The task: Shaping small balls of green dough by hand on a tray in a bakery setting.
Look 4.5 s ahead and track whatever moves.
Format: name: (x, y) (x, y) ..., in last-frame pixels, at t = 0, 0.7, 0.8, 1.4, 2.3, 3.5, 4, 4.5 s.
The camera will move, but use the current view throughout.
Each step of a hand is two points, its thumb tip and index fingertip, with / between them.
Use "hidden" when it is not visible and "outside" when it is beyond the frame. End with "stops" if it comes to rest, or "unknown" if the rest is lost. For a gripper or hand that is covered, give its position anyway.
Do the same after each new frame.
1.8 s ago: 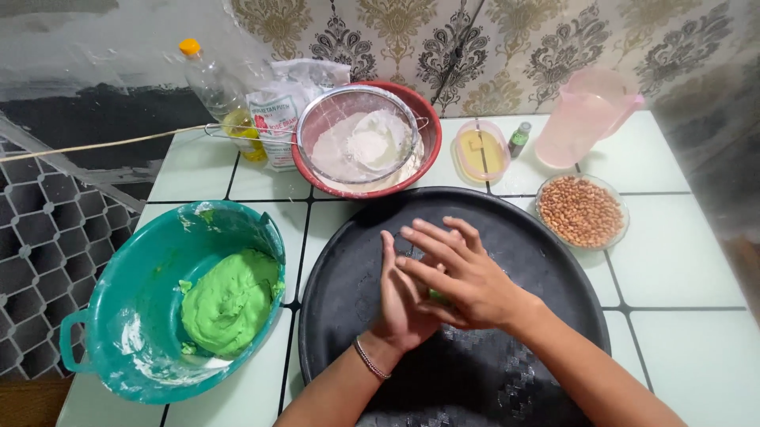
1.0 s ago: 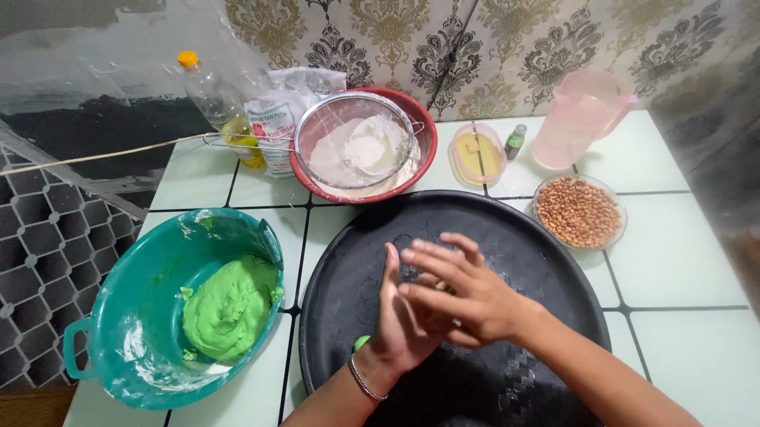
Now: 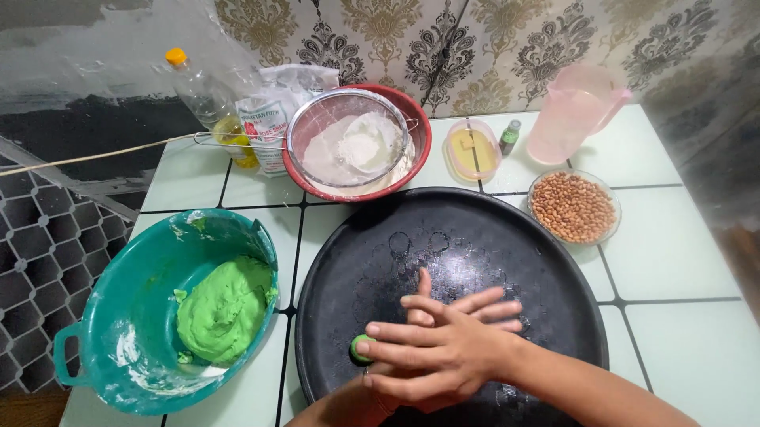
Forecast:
small green dough ball: hidden hidden hidden (440, 310) (431, 341) hidden hidden hidden
left hand: (413, 266)/(493, 277) (374, 260)/(457, 251) (405, 273)/(488, 279) (406, 286)/(444, 258) (382, 287)/(435, 268) (363, 268)/(436, 261) (385, 267)/(464, 250) (404, 273)/(466, 268)
right hand: (421, 390)/(372, 371) (418, 379)/(376, 369) (408, 396)/(368, 392) (437, 367)/(384, 318) (434, 393)/(386, 359) (407, 364)/(377, 312) (417, 407)/(362, 371) (430, 395)/(379, 374)

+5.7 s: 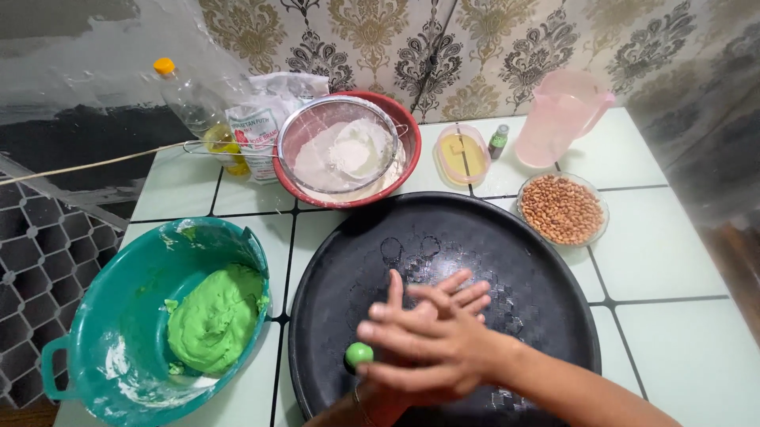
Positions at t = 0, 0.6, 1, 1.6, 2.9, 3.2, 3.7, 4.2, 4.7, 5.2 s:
small green dough ball: hidden (417, 318) (423, 324) (433, 336) (398, 327) (419, 306) (424, 316) (423, 311) (423, 305) (422, 300)
left hand: (413, 285)/(469, 271) (359, 261)/(437, 245) (455, 309)/(454, 253) (384, 269)/(467, 270) (337, 256)/(415, 223) (363, 252)/(440, 241) (378, 256)/(438, 256) (367, 257)/(427, 238) (372, 262)/(438, 249) (338, 266)/(424, 248)
right hand: (416, 392)/(366, 368) (422, 364)/(377, 319) (420, 376)/(378, 317) (497, 312)/(428, 285) (407, 353)/(398, 305) (431, 328)/(420, 285) (422, 353)/(395, 286) (461, 343)/(396, 273) (459, 328)/(384, 274) (406, 326)/(377, 272)

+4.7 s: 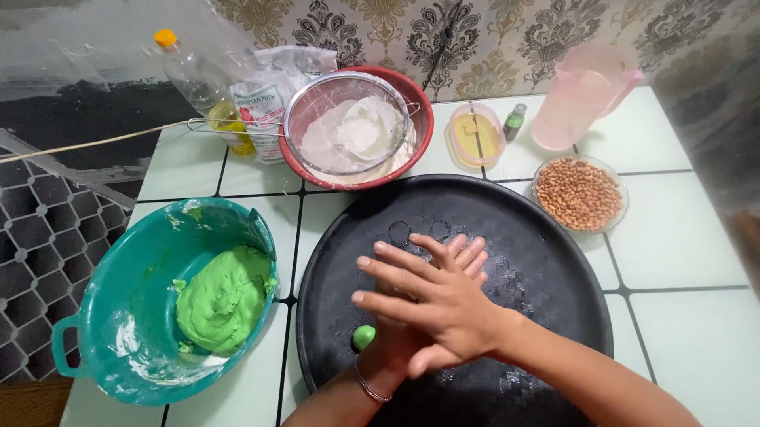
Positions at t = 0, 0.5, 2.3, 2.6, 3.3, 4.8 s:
small green dough ball: (436, 293) (436, 288) hidden (430, 321) (454, 304) (439, 305)
left hand: (384, 247)/(453, 235) (349, 251)/(439, 234) (414, 255)/(481, 244) (375, 241)/(464, 233) (391, 253)/(475, 245) (379, 235)/(475, 226)
right hand: (478, 320)/(398, 261) (420, 315)/(390, 259) (417, 370)/(370, 352) (428, 356)/(384, 336) (445, 344)/(397, 312) (472, 290)/(433, 260)

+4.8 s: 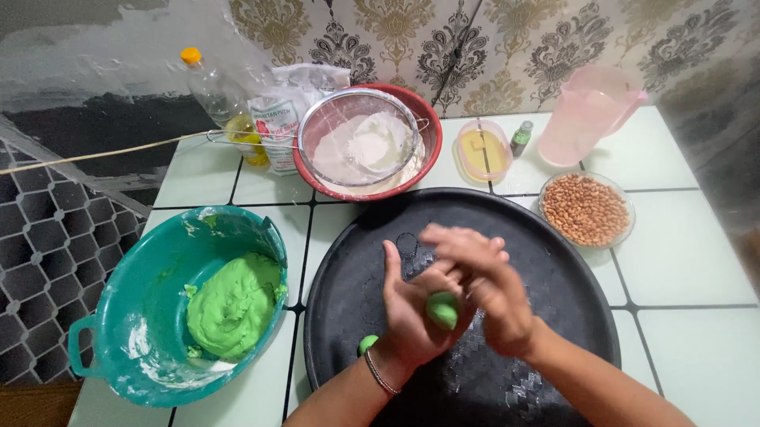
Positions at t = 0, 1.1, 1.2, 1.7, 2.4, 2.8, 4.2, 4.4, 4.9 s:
small green dough ball: (443, 311) (445, 306) (446, 306) (442, 311) (432, 300) (444, 302) (448, 293) (451, 304) (448, 302)
left hand: (385, 243)/(478, 235) (413, 304)/(425, 253) (379, 243)/(472, 230) (394, 274)/(453, 234) (358, 233)/(462, 218) (375, 243)/(456, 232) (399, 233)/(475, 228) (390, 233)/(470, 232) (395, 237)/(481, 232)
right hand: (475, 295)/(437, 266) (511, 307)/(438, 259) (524, 300)/(444, 258) (488, 344)/(438, 267) (528, 324)/(441, 270) (526, 302)/(470, 253) (434, 298)/(408, 240) (453, 285)/(407, 234) (430, 281)/(403, 239)

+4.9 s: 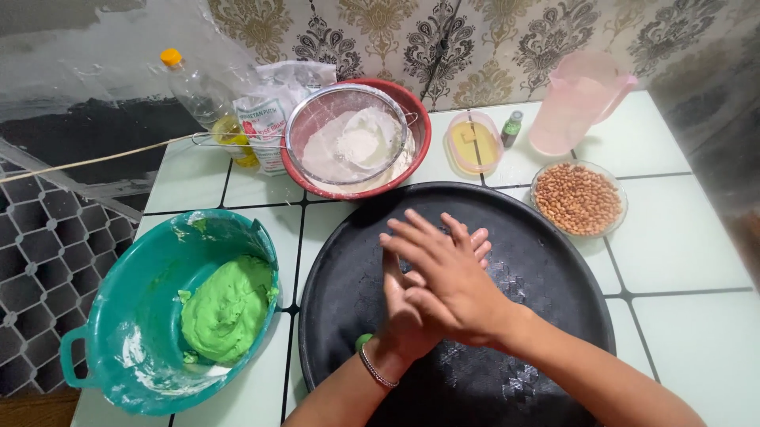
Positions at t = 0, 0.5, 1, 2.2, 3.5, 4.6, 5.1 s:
small green dough ball: (440, 299) (436, 297) hidden (396, 285) (402, 284) (402, 295) (364, 312)
left hand: (386, 234)/(473, 225) (368, 232)/(462, 217) (366, 230)/(458, 207) (316, 226)/(391, 186) (331, 227)/(413, 195) (347, 244)/(349, 205) (350, 237)/(344, 222)
right hand: (420, 279)/(393, 236) (474, 309)/(412, 254) (418, 328)/(380, 282) (410, 325)/(401, 259) (402, 327)/(397, 256) (402, 311)/(390, 283) (369, 316)/(360, 315)

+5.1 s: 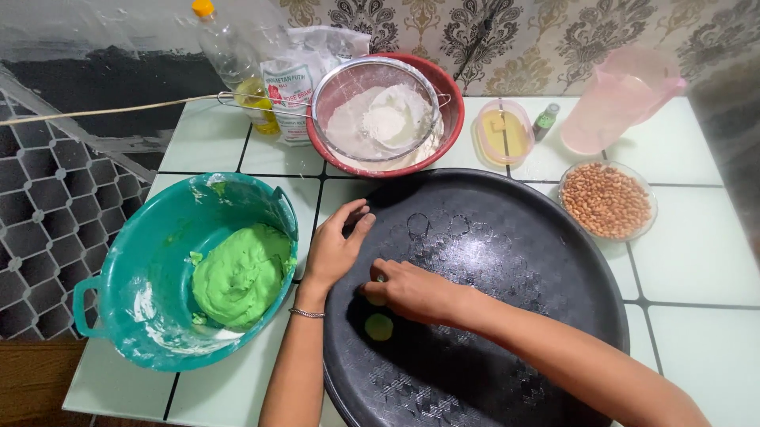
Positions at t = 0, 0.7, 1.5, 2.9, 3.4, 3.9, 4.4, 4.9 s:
left hand: (374, 216)/(367, 201) (365, 211)/(361, 196) (363, 211)/(360, 195) (362, 210)/(361, 195) (361, 209)/(361, 196) (359, 209)/(361, 195) (261, 266)/(253, 218) (262, 293)/(245, 257)
right hand: (382, 298)/(373, 296) (376, 298)/(368, 296) (408, 313)/(356, 277) (399, 308)/(360, 288) (405, 316)/(375, 280) (397, 314)/(365, 283) (298, 277)/(277, 262) (262, 269)/(258, 273)

